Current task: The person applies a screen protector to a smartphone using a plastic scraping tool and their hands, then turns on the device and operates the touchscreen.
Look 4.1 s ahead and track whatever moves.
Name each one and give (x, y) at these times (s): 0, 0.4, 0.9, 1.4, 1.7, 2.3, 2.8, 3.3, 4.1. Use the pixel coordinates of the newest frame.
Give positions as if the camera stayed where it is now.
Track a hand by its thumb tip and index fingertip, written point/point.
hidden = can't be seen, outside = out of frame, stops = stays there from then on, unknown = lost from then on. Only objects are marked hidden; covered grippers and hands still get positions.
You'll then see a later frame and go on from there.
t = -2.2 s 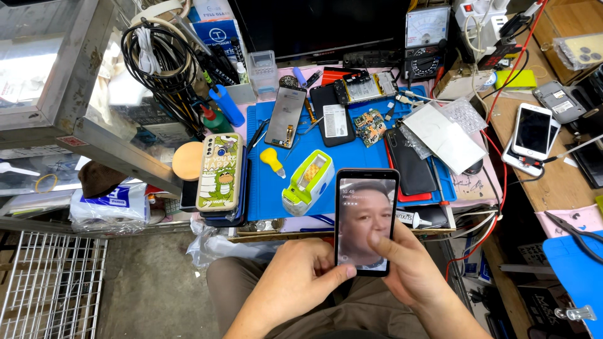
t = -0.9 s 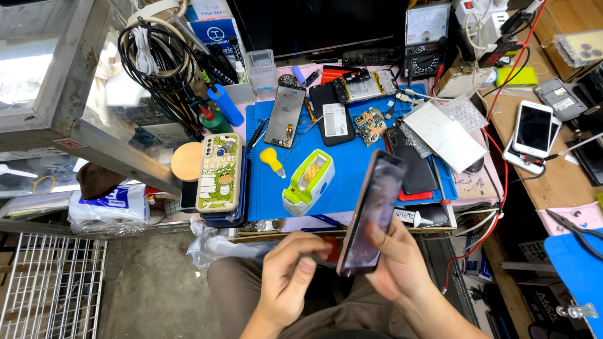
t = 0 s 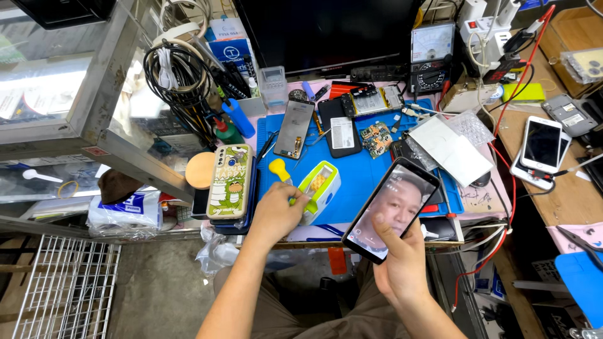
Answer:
black touchscreen smartphone: (391, 210) (390, 212) (387, 216) (356, 232) (342, 273) (349, 255) (349, 252) (345, 252) (362, 287)
left hand: (307, 197)/(300, 198) (287, 211)/(291, 214) (283, 220)/(284, 218) (311, 203)/(289, 173) (332, 231)/(332, 206) (323, 240)/(317, 240) (325, 241)/(319, 238) (320, 232)/(308, 239) (333, 293)/(319, 285)
right hand: (379, 216)/(387, 192) (378, 217)/(386, 195) (378, 219)/(386, 193) (436, 271)/(365, 222) (343, 260)/(329, 250) (342, 245)/(341, 237) (341, 242)/(343, 233) (338, 249)/(348, 240) (352, 273)/(342, 268)

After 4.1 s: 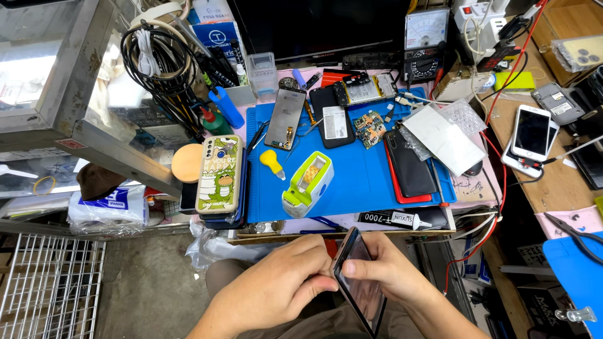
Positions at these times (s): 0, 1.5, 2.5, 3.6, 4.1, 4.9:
black touchscreen smartphone: (360, 281) (363, 255) (359, 235) (356, 263) (350, 271) (354, 242)
left hand: (331, 288)/(317, 280) (301, 190)/(296, 192) (299, 217)/(301, 211) (334, 270)/(317, 239) (337, 288)/(332, 229) (310, 256)/(304, 230)
right hand: (349, 266)/(339, 261) (367, 262)/(354, 255) (351, 245)/(347, 231) (352, 267)/(341, 256) (351, 277)/(332, 267) (376, 258)/(376, 239)

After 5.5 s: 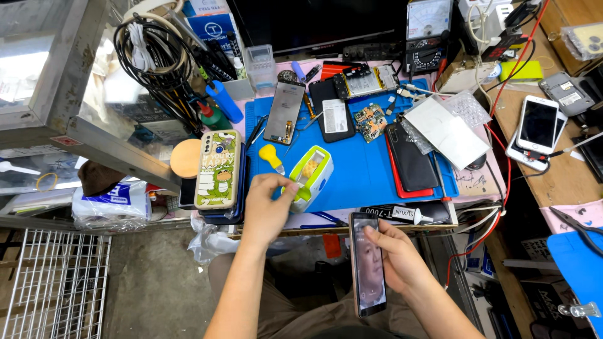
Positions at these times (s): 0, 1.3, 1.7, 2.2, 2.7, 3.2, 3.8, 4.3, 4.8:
black touchscreen smartphone: (368, 264) (360, 260) (358, 260) (354, 279) (358, 253) (339, 237) (352, 245) (367, 251) (365, 252)
left hand: (293, 188)/(290, 187) (340, 264)/(331, 238) (345, 270)/(326, 269) (339, 284)/(338, 281) (331, 260)/(332, 258) (325, 241)/(328, 246) (292, 210)/(295, 204) (300, 187)/(295, 185) (286, 204)/(286, 205)
right hand: (369, 228)/(360, 223) (357, 238)/(358, 218) (352, 243)/(357, 223) (353, 235)/(340, 230) (355, 221)/(353, 210) (361, 237)/(342, 229) (362, 258)/(356, 233) (364, 236)/(357, 228) (362, 233)/(354, 229)

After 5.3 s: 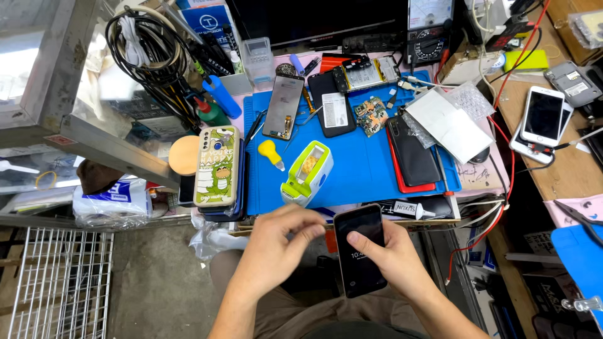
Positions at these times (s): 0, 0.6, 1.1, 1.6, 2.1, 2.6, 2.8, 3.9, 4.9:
black touchscreen smartphone: (361, 250) (360, 252) (356, 254) (367, 274) (355, 285) (357, 268) (351, 280) (365, 281) (355, 280)
left hand: (316, 226)/(317, 221) (335, 231)/(332, 222) (335, 238)/(332, 230) (338, 282)/(348, 261) (296, 211)/(293, 208) (339, 254)/(334, 254) (337, 246)/(331, 256) (354, 263)/(345, 269) (282, 182)/(276, 176)
right hand: (352, 234)/(350, 231) (346, 242)/(349, 229) (343, 253)/(353, 235) (355, 271)/(359, 262) (342, 280)/(343, 268) (365, 250)/(362, 249) (354, 258)/(354, 256) (361, 265)/(365, 267) (349, 258)/(352, 262)

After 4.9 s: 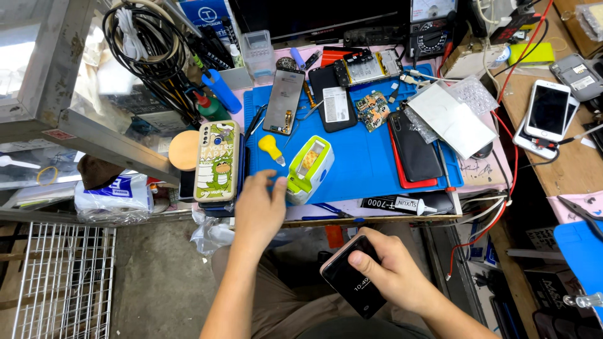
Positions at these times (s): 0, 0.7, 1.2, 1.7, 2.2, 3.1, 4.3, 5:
black touchscreen smartphone: (357, 277) (362, 274) (358, 272) (363, 280) (360, 281) (340, 268) (328, 275) (293, 294)
left hand: (283, 178)/(277, 172) (286, 186)/(287, 189) (293, 211)/(296, 205) (351, 238)/(353, 228) (348, 237)/(349, 231) (346, 253)/(344, 241) (340, 262)/(331, 239) (304, 270)/(299, 241)
right hand: (350, 255)/(354, 259) (351, 246)/(348, 251) (348, 252)/(350, 245) (344, 260)/(349, 245) (343, 266)/(349, 256) (353, 261)/(351, 229) (352, 261)/(349, 251) (349, 183)/(355, 179)

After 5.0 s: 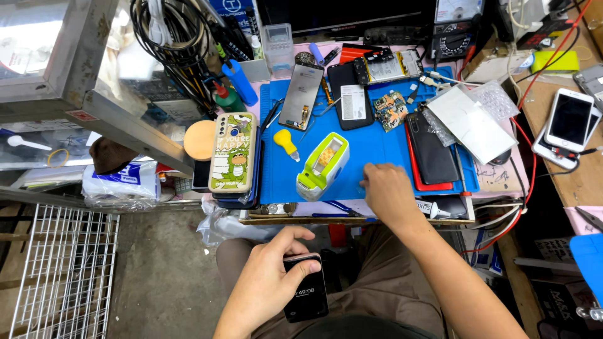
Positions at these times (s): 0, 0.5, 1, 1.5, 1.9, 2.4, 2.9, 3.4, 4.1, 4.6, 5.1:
black touchscreen smartphone: (303, 287) (331, 264) (352, 237) (356, 241) (357, 240) (362, 265) (363, 269) (357, 258) (345, 272) (354, 277) (359, 301)
left hand: (316, 264)/(311, 235) (341, 242)/(331, 222) (310, 167)/(303, 167) (301, 183)/(300, 183) (288, 189)/(285, 190) (354, 223)/(355, 218) (354, 222)/(352, 217) (347, 208)/(340, 200) (359, 259)/(355, 248) (368, 274)/(358, 262) (373, 281)/(382, 266)
right hand: (360, 181)/(367, 177) (377, 183)/(372, 180) (352, 225)/(345, 222) (356, 226)/(346, 221) (359, 226)/(348, 221) (353, 254)/(343, 234) (351, 256)/(339, 238) (353, 250)/(353, 248) (377, 245)/(364, 237) (373, 255)/(373, 250) (345, 279)/(310, 258)

